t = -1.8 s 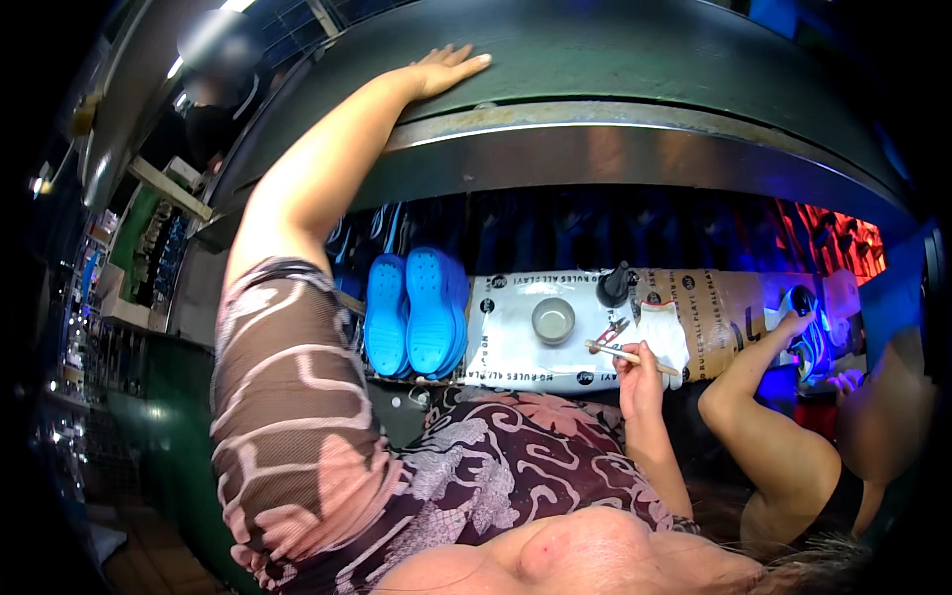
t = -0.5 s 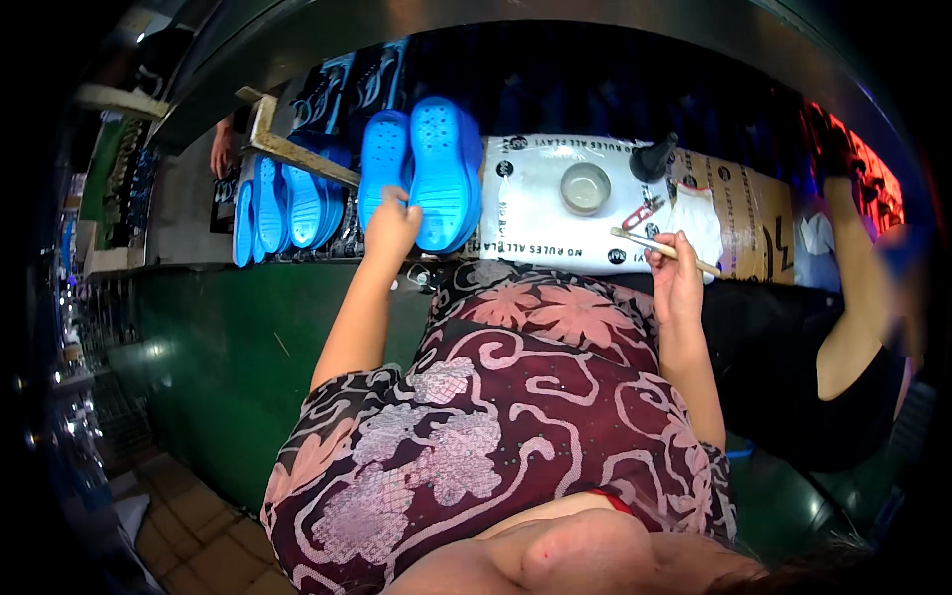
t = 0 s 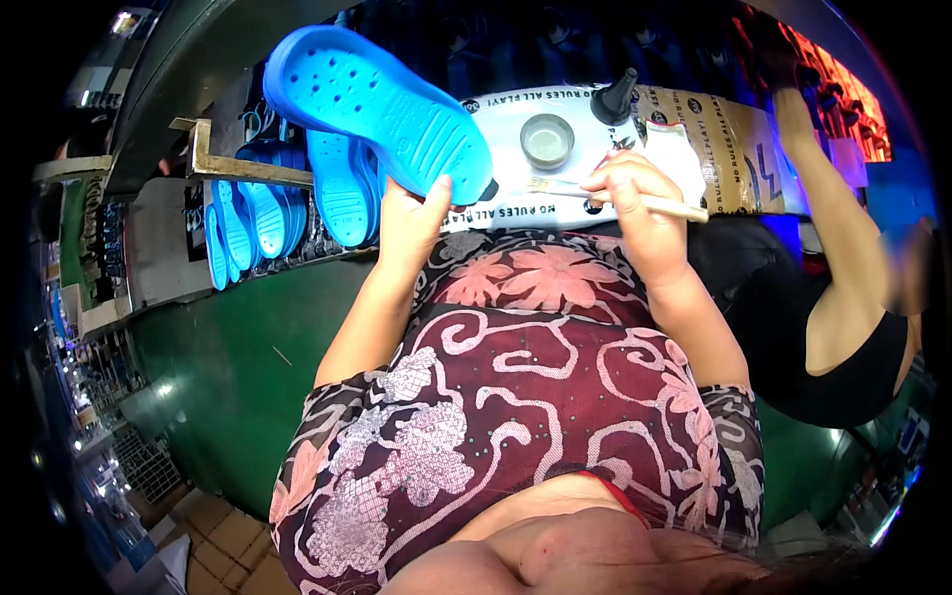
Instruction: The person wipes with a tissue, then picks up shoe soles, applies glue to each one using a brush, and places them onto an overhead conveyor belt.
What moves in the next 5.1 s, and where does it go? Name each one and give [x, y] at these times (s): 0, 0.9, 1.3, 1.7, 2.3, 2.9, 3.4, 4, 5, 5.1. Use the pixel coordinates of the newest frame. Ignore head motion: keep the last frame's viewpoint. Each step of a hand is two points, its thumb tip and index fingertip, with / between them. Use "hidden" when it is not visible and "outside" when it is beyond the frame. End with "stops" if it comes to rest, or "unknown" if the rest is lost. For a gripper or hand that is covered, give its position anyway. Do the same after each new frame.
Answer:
wooden-handled glue brush: [617, 198] [581, 206] [590, 215] [586, 217] [672, 209] [679, 230] [621, 208] [635, 199] [574, 201] [559, 203]
blue shoe sole: [384, 112] [449, 113] [447, 115] [439, 136] [361, 57] hidden hidden hidden hidden hidden
blue shoe sole: [338, 178] [338, 178] [338, 178] [338, 178] [338, 178] [338, 178] [319, 177] [297, 162] [429, 114] [432, 114]
left hand: [447, 179]/[433, 153] [477, 189]/[461, 149] [480, 190]/[467, 158] [484, 194]/[483, 173] [442, 159]/[405, 99] unknown
right hand: [609, 175]/[592, 188] [553, 199]/[563, 199] [554, 206]/[564, 209] [557, 205]/[564, 210] [636, 183]/[628, 195] [681, 208]/[662, 217] [617, 185]/[598, 197] [639, 173]/[619, 191] [550, 181]/[552, 196] [533, 189]/[538, 201]

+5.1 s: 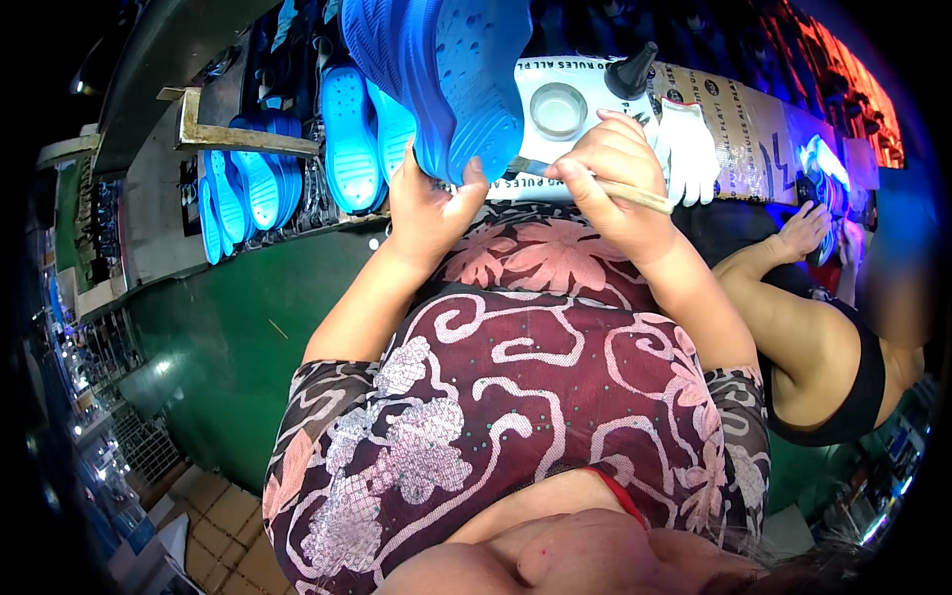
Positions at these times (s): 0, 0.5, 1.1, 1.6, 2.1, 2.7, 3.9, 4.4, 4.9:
wooden-handled glue brush: [589, 181] [592, 189] [584, 200] [628, 187] [646, 196] [660, 204] [616, 161] [595, 177] [598, 174]
blue shoe sole: [457, 79] [456, 78] [479, 84] [469, 70] [865, 160] hidden hidden hidden hidden
blue shoe sole: [396, 131] [396, 131] [396, 131] [396, 131] [396, 131] [396, 131] [367, 65] [441, 63] [429, 71]
left hand: [475, 165]/[447, 123] [474, 165]/[446, 120] [481, 165]/[439, 119] [482, 154]/[449, 107] [741, 175]/[758, 83] [535, 25]/[540, 5] [439, 142]/[416, 106] [472, 152]/[454, 109] [467, 153]/[449, 110]
right hand: [564, 164]/[567, 177] [562, 177]/[575, 183] [559, 181]/[568, 188] [605, 166]/[604, 179] [692, 187]/[673, 198] [664, 181]/[638, 191] [611, 125]/[589, 150] [564, 157]/[573, 167] [563, 155]/[572, 162]

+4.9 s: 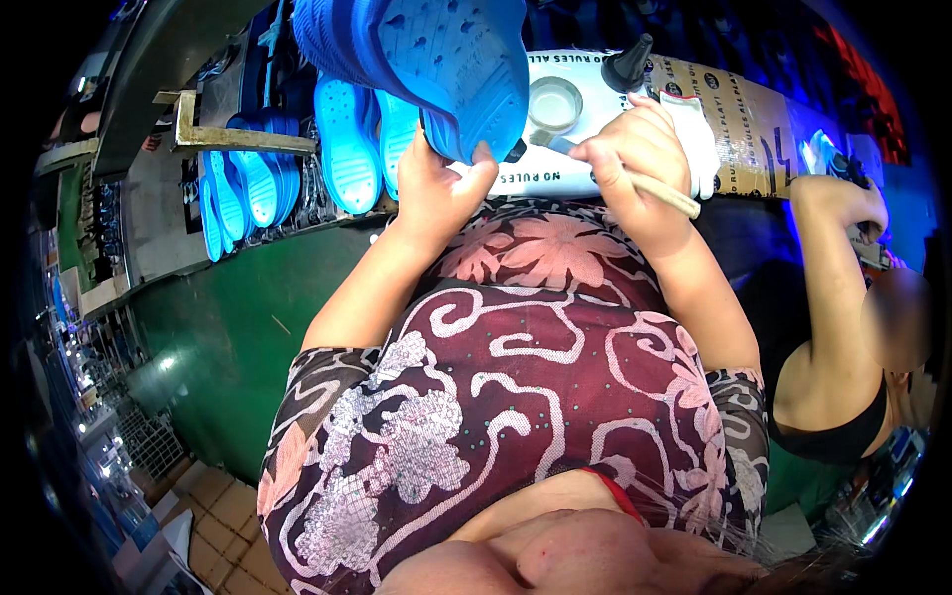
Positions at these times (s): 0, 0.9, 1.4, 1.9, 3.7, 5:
wooden-handled glue brush: [614, 171] [600, 196] [665, 210] [701, 213] [579, 97] [577, 172]
blue shoe sole: [446, 67] [447, 122] [516, 149] [896, 208] hidden hidden
blue shoe sole: [345, 143] [345, 143] [345, 143] [345, 143] [330, 140] [389, 73]
left hand: [482, 149]/[464, 105] [482, 143]/[478, 125] [482, 135]/[477, 106] [661, 219]/[694, 110] [322, 179]/[313, 176] [441, 153]/[418, 113]
right hand: [581, 153]/[589, 159] [552, 166]/[563, 170] [595, 154]/[595, 169] [682, 181]/[670, 192] [555, 85]/[561, 93] [545, 147]/[552, 160]

